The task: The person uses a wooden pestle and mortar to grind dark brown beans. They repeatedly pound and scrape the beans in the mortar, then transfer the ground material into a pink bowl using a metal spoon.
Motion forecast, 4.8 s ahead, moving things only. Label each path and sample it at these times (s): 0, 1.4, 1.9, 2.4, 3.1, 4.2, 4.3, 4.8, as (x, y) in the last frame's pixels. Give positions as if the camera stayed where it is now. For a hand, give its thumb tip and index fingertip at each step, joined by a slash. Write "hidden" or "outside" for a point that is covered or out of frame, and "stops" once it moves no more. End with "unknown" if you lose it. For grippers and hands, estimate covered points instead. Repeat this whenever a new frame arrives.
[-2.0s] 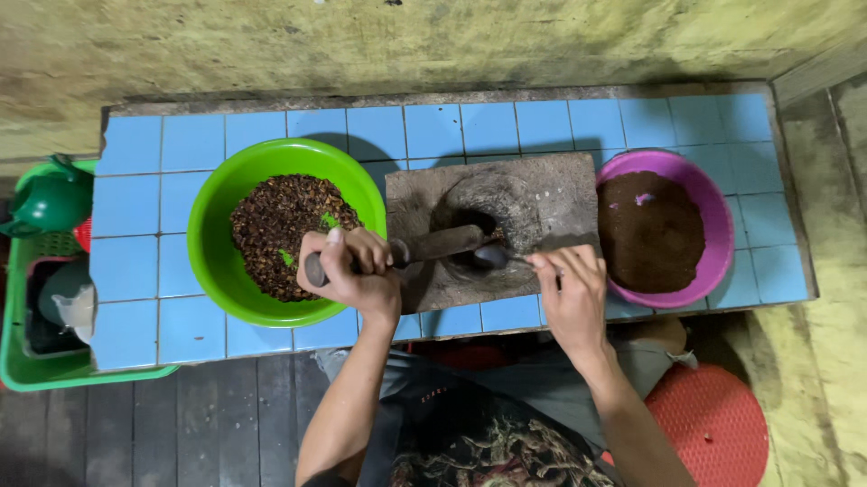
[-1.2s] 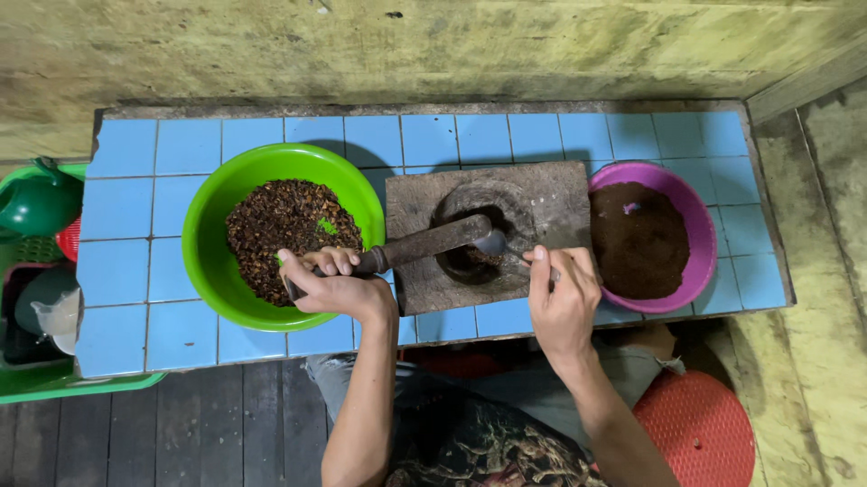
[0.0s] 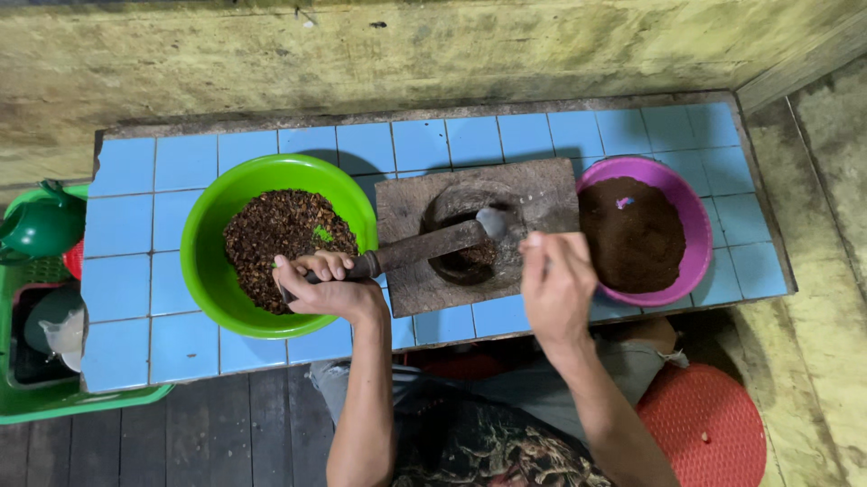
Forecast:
metal spoon: (522, 239) (520, 252) (510, 229) (495, 230) (496, 261) (503, 225) (501, 227) (508, 258)
right hand: (533, 240)/(522, 254) (529, 254)/(526, 265) (520, 241)/(515, 232) (504, 252)/(492, 240) (509, 273)/(498, 263) (519, 235)/(510, 230) (514, 235)/(509, 232) (525, 267)/(513, 265)

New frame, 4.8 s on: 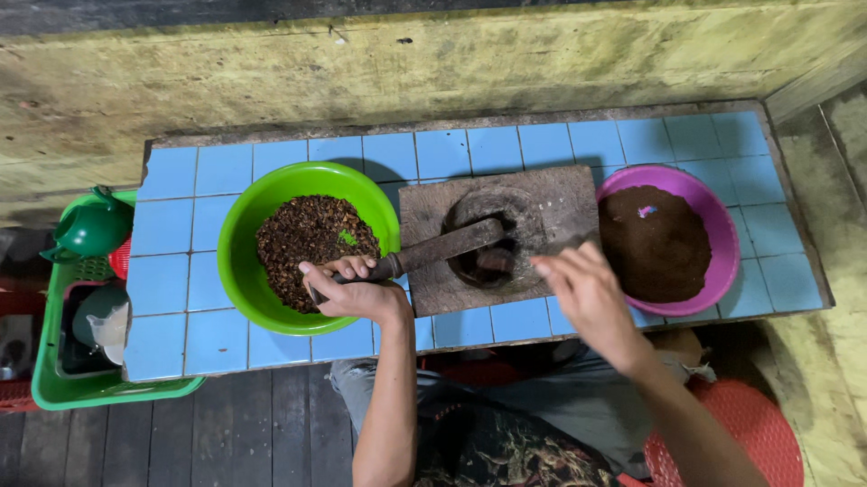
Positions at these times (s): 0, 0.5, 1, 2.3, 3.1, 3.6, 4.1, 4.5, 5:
dark wooden pestle: (406, 260) (406, 260) (409, 260) (408, 260) (409, 259) (411, 257) (409, 259) (410, 260) (439, 239)
metal spoon: (527, 262) (525, 273) (522, 257) (520, 245) (521, 255) (527, 254) (518, 238) (513, 263) (597, 209)
left hand: (304, 267)/(332, 277) (306, 268)/(332, 277) (307, 268)/(333, 277) (309, 267)/(333, 277) (309, 267)/(333, 277) (310, 265)/(333, 276) (310, 263)/(334, 277) (309, 267)/(333, 278) (359, 206)/(384, 240)
right hand: (543, 271)/(532, 269) (535, 279)/(532, 279) (535, 258)/(529, 268) (532, 245)/(528, 254) (535, 261)/(527, 266) (542, 253)/(538, 258) (527, 245)/(521, 250) (521, 267)/(516, 266) (642, 226)/(612, 220)

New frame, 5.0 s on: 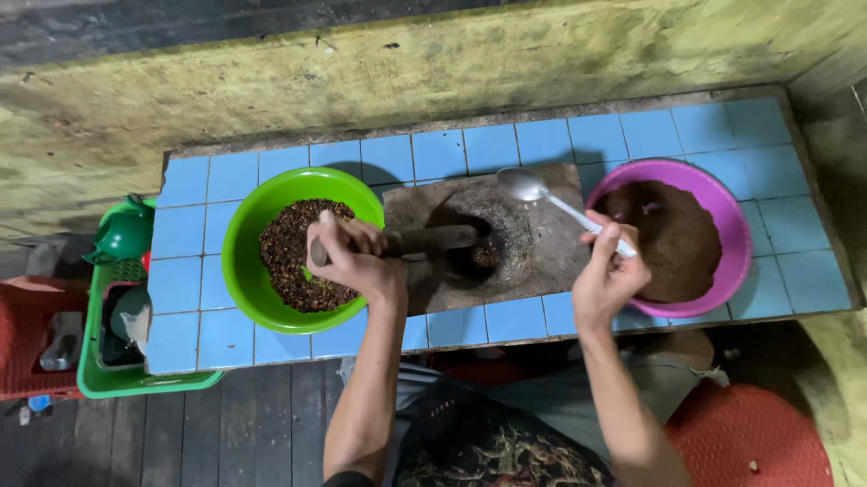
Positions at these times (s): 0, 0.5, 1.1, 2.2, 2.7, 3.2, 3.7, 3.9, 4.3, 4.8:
dark wooden pestle: (401, 242) (448, 235) (429, 229) (427, 220) (441, 224) (421, 228) (448, 240) (434, 237) (468, 252) (436, 253)
metal spoon: (566, 208) (565, 211) (562, 216) (556, 222) stops
left hand: (320, 212)/(346, 244) (462, 200)/(469, 234) (445, 193)/(456, 225) (445, 188)/(450, 219) (452, 192)/(456, 224) (431, 194)/(444, 224) (458, 208)/(465, 235) (445, 204)/(454, 235) (485, 221)/(478, 255) (444, 222)/(444, 257)
right hand: (610, 225)/(583, 219) (618, 226)/(579, 221) (616, 231)/(575, 227) (614, 235)/(574, 233) stops

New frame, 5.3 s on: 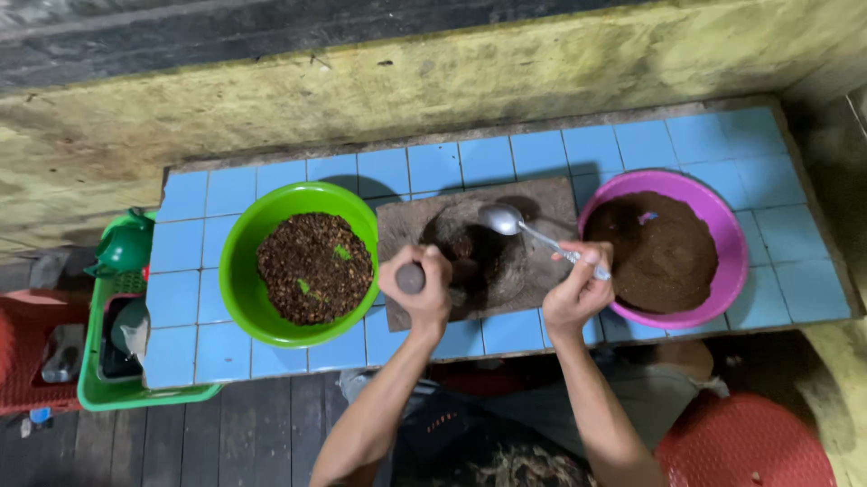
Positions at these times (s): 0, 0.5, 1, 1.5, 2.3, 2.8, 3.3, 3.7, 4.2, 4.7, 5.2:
dark wooden pestle: (417, 275) (422, 253) (433, 249) (449, 274) (425, 250) (423, 239) (438, 236) (416, 235) (428, 245) (431, 241) (445, 251)
left hand: (432, 245)/(438, 279) (439, 223)/(446, 255) (447, 219)/(447, 254) (464, 241)/(461, 276) (386, 207)/(400, 245) (385, 191)/(391, 227) (411, 190)/(413, 227) (444, 204)/(444, 240) (451, 214)/(451, 246) (447, 210)/(447, 244) (464, 221)/(463, 251)

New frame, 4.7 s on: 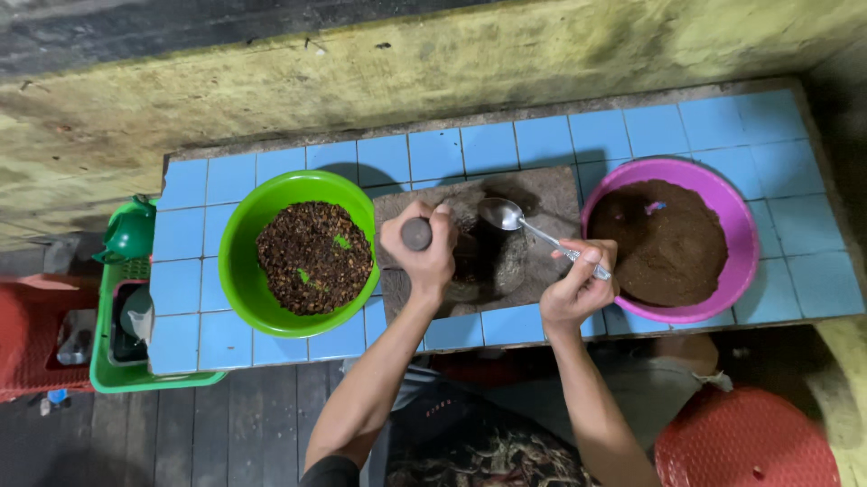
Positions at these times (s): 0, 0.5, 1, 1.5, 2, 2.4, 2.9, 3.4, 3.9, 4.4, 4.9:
dark wooden pestle: (423, 237) (438, 246) (427, 245) (429, 232) (411, 253) (406, 236) (404, 223) (404, 223) (414, 232) (399, 223) (421, 235)
left hand: (440, 204)/(440, 239) (457, 215)/(457, 246) (446, 214)/(441, 250) (445, 204)/(439, 237) (436, 224)/(432, 258) (435, 203)/(433, 243) (438, 189)/(435, 229) (430, 189)/(431, 227) (439, 198)/(435, 233) (418, 189)/(424, 224) (436, 203)/(436, 236)

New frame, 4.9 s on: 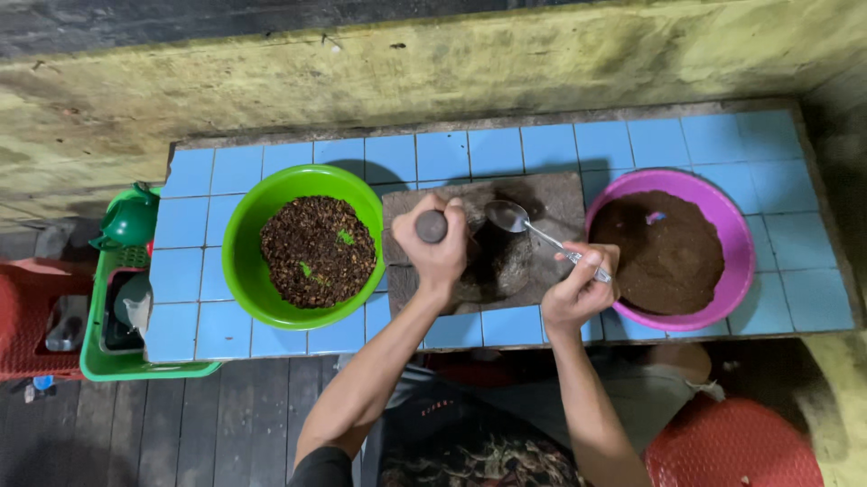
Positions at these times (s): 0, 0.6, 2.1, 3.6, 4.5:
dark wooden pestle: (435, 230) (440, 230) (424, 233) (462, 229) (413, 230)
left hand: (451, 199)/(449, 232) (461, 197)/(457, 232) (437, 206)/(441, 236) (484, 203)/(474, 230) (429, 199)/(432, 231)

